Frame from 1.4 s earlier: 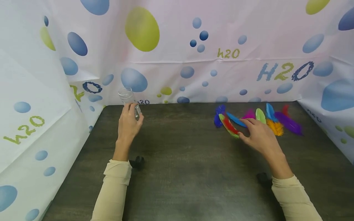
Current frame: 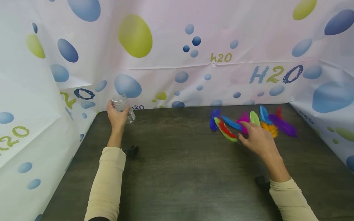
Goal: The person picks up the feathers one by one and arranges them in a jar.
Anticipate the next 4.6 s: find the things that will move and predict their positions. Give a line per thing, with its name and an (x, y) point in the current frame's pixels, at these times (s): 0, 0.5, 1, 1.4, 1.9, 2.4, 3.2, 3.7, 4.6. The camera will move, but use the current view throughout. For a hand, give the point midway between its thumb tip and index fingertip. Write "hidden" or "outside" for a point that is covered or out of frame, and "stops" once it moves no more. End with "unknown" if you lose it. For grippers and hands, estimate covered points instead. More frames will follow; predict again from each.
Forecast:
clear glass jar: (123, 109) (123, 109) (124, 109) (126, 110) (129, 112) (130, 113) (131, 114) (131, 115) (136, 115)
left hand: (119, 103) (120, 102) (121, 104) (124, 104) (126, 106) (127, 107) (128, 108) (128, 108) (133, 109)
right hand: (240, 130) (242, 130) (243, 130) (242, 129) (242, 125) (242, 122) (239, 115) (241, 115) (242, 113)

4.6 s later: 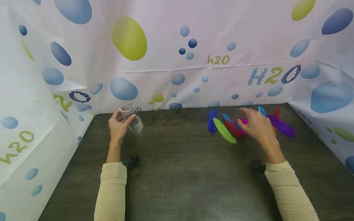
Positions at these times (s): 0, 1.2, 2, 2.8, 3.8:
clear glass jar: (132, 118) (136, 120) (138, 121) stops
left hand: (129, 112) (134, 114) (138, 115) stops

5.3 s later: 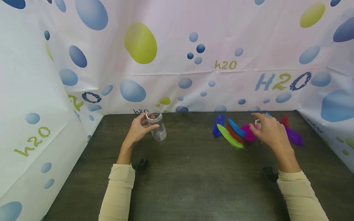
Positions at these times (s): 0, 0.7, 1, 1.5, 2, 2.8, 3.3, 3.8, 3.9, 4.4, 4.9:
clear glass jar: (157, 126) (157, 126) (158, 126) (160, 127) (162, 127) (164, 127) (166, 128) (170, 129) (171, 130) (171, 130) (176, 131)
left hand: (155, 120) (155, 121) (156, 121) (158, 121) (160, 122) (162, 123) (165, 123) (169, 124) (169, 125) (170, 125) (175, 127)

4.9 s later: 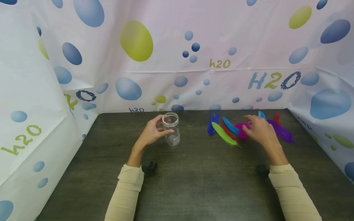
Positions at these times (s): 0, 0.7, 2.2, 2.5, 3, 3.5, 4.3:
clear glass jar: (172, 130) (178, 131) (185, 133) (186, 133) (188, 134) (190, 134) (191, 135)
left hand: (171, 125) (178, 127) (185, 130) (185, 130) (188, 130) (190, 130) (192, 131)
right hand: (244, 122) (241, 122) (238, 120) (237, 120) (236, 119) (235, 119) (224, 116)

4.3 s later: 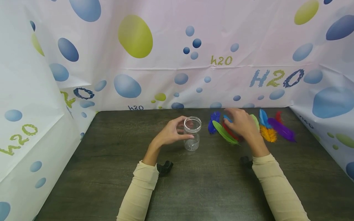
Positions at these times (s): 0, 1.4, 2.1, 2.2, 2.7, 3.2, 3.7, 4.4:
clear glass jar: (192, 134) (196, 138) (197, 139) stops
long lime green feather: (224, 133) (224, 133) (224, 133) (224, 133) (224, 133) (224, 134) (226, 135) (224, 122)
left hand: (192, 130) (197, 134) stops
right hand: (225, 115) (225, 116) (219, 118) (218, 119) (213, 119) (213, 122) (216, 121) (219, 104)

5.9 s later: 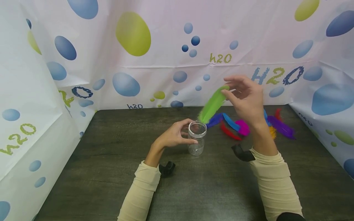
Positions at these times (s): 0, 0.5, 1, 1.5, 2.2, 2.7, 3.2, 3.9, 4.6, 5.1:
long lime green feather: (212, 105) (201, 121) (197, 131) (196, 135) stops
right hand: (224, 85) (204, 104) (196, 116) (195, 115) (215, 104) (217, 108) (220, 114) (221, 118) (221, 122) (222, 124)

